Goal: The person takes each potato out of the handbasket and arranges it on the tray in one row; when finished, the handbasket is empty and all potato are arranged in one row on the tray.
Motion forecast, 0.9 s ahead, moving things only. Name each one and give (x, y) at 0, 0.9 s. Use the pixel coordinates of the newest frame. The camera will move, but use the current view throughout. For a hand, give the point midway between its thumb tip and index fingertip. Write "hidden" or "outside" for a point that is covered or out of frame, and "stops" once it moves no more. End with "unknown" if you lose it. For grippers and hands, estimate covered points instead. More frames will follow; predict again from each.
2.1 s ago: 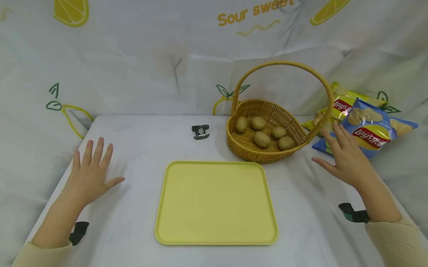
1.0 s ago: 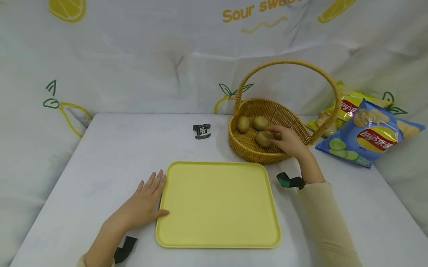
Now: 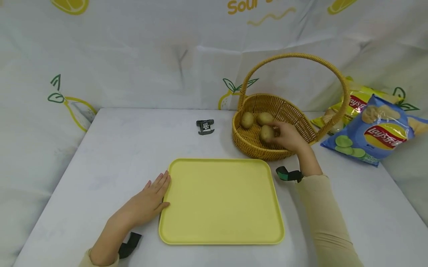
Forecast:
yellow-brown potato: (267, 133) (258, 126)
right hand: (273, 132) (264, 128)

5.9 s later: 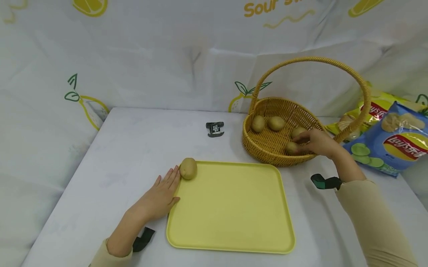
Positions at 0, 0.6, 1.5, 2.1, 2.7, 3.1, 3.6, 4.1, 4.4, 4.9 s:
yellow-brown potato: (293, 148) (291, 145) (275, 135) (232, 151) (206, 159) (204, 168) stops
right hand: (298, 145) (298, 141) (286, 133) (241, 148) (211, 156) (209, 167) (210, 169) (211, 169) (211, 168) (212, 163)

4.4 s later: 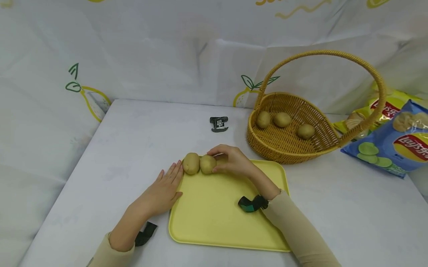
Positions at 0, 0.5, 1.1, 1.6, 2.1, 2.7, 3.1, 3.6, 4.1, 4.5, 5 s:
yellow-brown potato: (263, 119) (263, 119) (263, 119) (263, 119) (263, 119) (263, 119) (263, 120) (259, 127) (259, 127) (258, 130) (259, 126)
right hand: (214, 164) (216, 160) (229, 144) (248, 134) (270, 120) (276, 116) (272, 116) (266, 125) (264, 125) (263, 128) (265, 124)

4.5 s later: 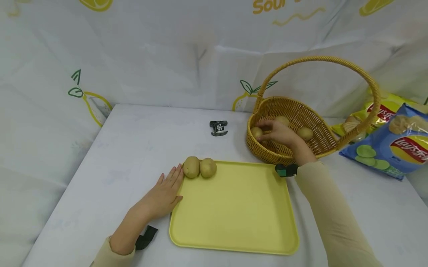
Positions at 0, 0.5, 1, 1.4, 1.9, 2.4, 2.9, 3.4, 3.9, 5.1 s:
yellow-brown potato: (257, 133) (258, 129) (260, 128) (261, 130) (248, 139) (233, 150) (227, 160) (225, 166) stops
right hand: (262, 132) (264, 128) (267, 125) (267, 129) (255, 140) (240, 151) (233, 161) (230, 167) stops

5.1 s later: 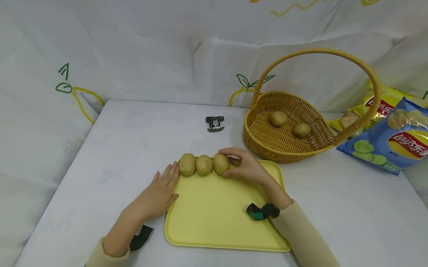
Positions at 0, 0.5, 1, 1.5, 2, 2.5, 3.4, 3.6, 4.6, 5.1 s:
right hand: (226, 165) (226, 165) (239, 148) (265, 123) (281, 107) (288, 100) (289, 106) (286, 109) (281, 118) (279, 109)

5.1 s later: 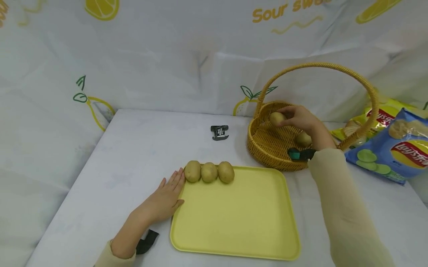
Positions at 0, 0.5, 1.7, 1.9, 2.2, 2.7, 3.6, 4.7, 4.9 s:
yellow-brown potato: (277, 119) (273, 121) (259, 149) (256, 153) (252, 161) (244, 172) (257, 166) (258, 173) (253, 167)
right hand: (282, 118) (278, 119) (265, 149) (262, 155) (257, 163) (251, 172) (263, 166) (264, 173) (258, 168)

